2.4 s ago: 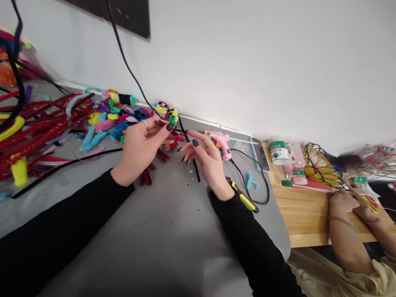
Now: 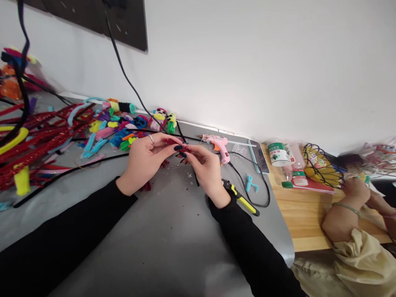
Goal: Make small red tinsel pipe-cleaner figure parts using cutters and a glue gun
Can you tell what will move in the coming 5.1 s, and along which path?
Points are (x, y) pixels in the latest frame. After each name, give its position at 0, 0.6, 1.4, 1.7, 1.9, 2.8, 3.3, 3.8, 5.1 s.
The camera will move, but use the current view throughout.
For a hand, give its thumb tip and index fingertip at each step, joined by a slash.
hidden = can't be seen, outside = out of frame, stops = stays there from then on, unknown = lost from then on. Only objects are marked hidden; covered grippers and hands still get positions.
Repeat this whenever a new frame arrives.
left hand: (184, 143)/(180, 146) (181, 148)/(182, 150) (181, 141)/(173, 143) (185, 144)/(176, 141) (186, 144)/(176, 144) (188, 144)/(184, 145) (184, 142)/(176, 145) (185, 144)/(176, 143) (176, 135)/(169, 139)
right hand: (182, 152)/(180, 149) (180, 155)/(176, 158) (182, 155)/(180, 153) (182, 152)/(183, 156) (184, 151)/(187, 141) (188, 151)/(181, 143) (187, 153)/(179, 149) (186, 154)/(177, 152) (181, 156)/(173, 151)

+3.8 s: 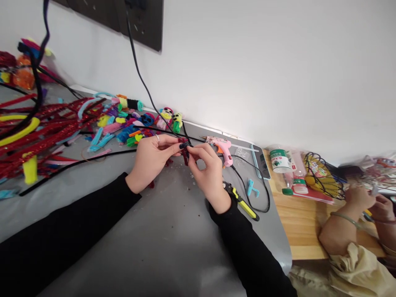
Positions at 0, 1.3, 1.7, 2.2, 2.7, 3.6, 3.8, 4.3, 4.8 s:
folded red tinsel pipe-cleaner piece: (184, 152) (183, 147) (182, 148) (181, 148) (181, 147) (181, 144) (181, 145) (181, 144) (184, 143)
left hand: (192, 144)/(182, 143) (184, 136)/(176, 139) (184, 137)/(177, 139) (181, 137)/(174, 139) (177, 137)/(173, 139) (181, 131)/(171, 135) (182, 132)/(172, 135) (181, 131)/(172, 135) (184, 134)/(177, 136)
right hand: (192, 154)/(183, 152) (186, 156)/(178, 151) (187, 156)/(180, 154) (184, 156)/(182, 154) (185, 155)/(183, 159) (185, 154)/(182, 152) (185, 152)/(185, 153) (188, 155)/(187, 161) (190, 149)/(184, 148)

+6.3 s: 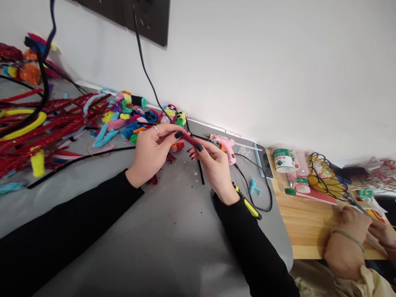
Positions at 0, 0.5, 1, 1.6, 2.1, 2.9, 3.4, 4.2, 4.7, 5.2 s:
folded red tinsel pipe-cleaner piece: (189, 140) (188, 141) (189, 143) (191, 144) (186, 140) (167, 133) (168, 194) (164, 197) stops
folded red tinsel pipe-cleaner piece: (154, 179) (154, 179) (154, 179) (154, 179) (154, 179) (154, 179) (154, 179) (154, 179) (138, 186) (130, 179)
yellow and black cutters: (246, 203) (246, 203) (246, 203) (246, 203) (246, 203) (246, 203) (246, 203) (246, 203) (230, 190) (228, 158)
left hand: (187, 130)/(185, 134) (187, 131)/(186, 135) (188, 131)/(184, 136) (188, 132)/(184, 138) (185, 129)/(183, 134) (167, 116)/(156, 123) (164, 192)/(167, 191) (146, 180)/(149, 177) (144, 175)/(151, 174) (136, 171)/(144, 169)
right hand: (198, 146)/(191, 140) (193, 149)/(191, 144) (193, 148)/(191, 146) (197, 147)/(195, 148) (193, 147)/(187, 149) (200, 147)/(196, 143) (196, 152)/(188, 151) (225, 221)/(233, 208) (225, 206)/(228, 210) unknown

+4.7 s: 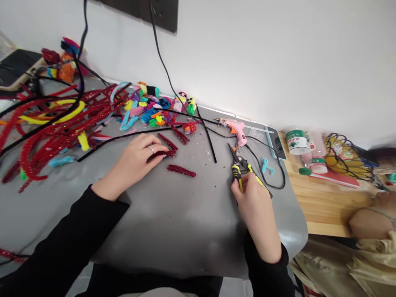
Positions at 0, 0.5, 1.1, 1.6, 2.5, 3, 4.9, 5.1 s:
folded red tinsel pipe-cleaner piece: (182, 171) (182, 171) (182, 171) (182, 171) (182, 171) (182, 171) (190, 153) (189, 152)
folded red tinsel pipe-cleaner piece: (161, 154) (155, 149) (149, 147) (149, 148) (151, 148) (148, 145) (146, 148) hidden
yellow and black cutters: (241, 168) (238, 134) (236, 104) (231, 108) stops
pink hot glue gun: (236, 130) (236, 130) (236, 130) (236, 130) (236, 128) (247, 116) (255, 118) (252, 121)
left hand: (163, 151)/(168, 152) (156, 147)/(162, 148) (153, 145)/(160, 144) (153, 145)/(160, 145) (155, 146)/(162, 146) (152, 143)/(158, 141) (186, 151)/(188, 152) (180, 151)/(181, 149)

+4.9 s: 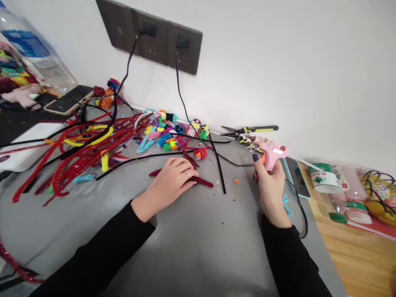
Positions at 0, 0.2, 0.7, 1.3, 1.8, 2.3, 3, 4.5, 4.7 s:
pink hot glue gun: (269, 151) (266, 154) (246, 157) (228, 165) (228, 165) (229, 165) (225, 167) stops
left hand: (195, 178)/(197, 179) (189, 178)/(191, 176) (187, 177)/(190, 176) (187, 179)/(189, 177) (190, 180)/(191, 177) (190, 179)/(191, 179) stops
right hand: (254, 158)/(263, 166) (250, 160)/(265, 170) (239, 167)/(252, 170) (229, 175)/(235, 174) (231, 175)/(233, 173) (231, 175)/(234, 171) (229, 174)/(230, 165) (230, 174)/(229, 164) (233, 174)/(231, 164)

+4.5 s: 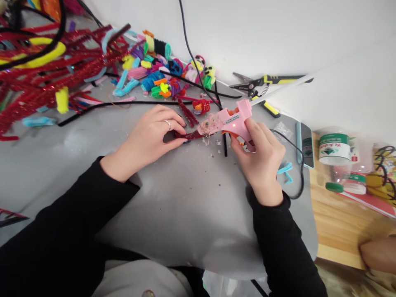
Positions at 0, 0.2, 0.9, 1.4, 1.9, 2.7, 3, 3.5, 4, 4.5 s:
folded red tinsel pipe-cleaner piece: (189, 136) (191, 136) (196, 135) stops
folded red tinsel pipe-cleaner piece: hidden hidden hidden hidden hidden (167, 128) (152, 127) (164, 127) (194, 162) (189, 165)
pink hot glue gun: (231, 123) (234, 123) (244, 121) (251, 119) (253, 119) (257, 121) (264, 122) stops
left hand: (187, 135)/(184, 139) (186, 135)/(184, 139) (185, 135)/(184, 138) (186, 134)/(183, 138) (185, 134)/(183, 138) (178, 131)/(181, 127) (154, 125)/(156, 123) (162, 126)/(168, 129) (191, 158)/(183, 161) (182, 163)/(175, 166)
right hand: (236, 134)/(236, 122) (240, 135)/(239, 122) (248, 134)/(248, 121) (254, 134)/(253, 121) (257, 134)/(257, 120) (258, 128)/(271, 120) (274, 129)/(277, 112) (232, 139)/(227, 126) (201, 173)/(194, 165) (203, 169)/(193, 166)

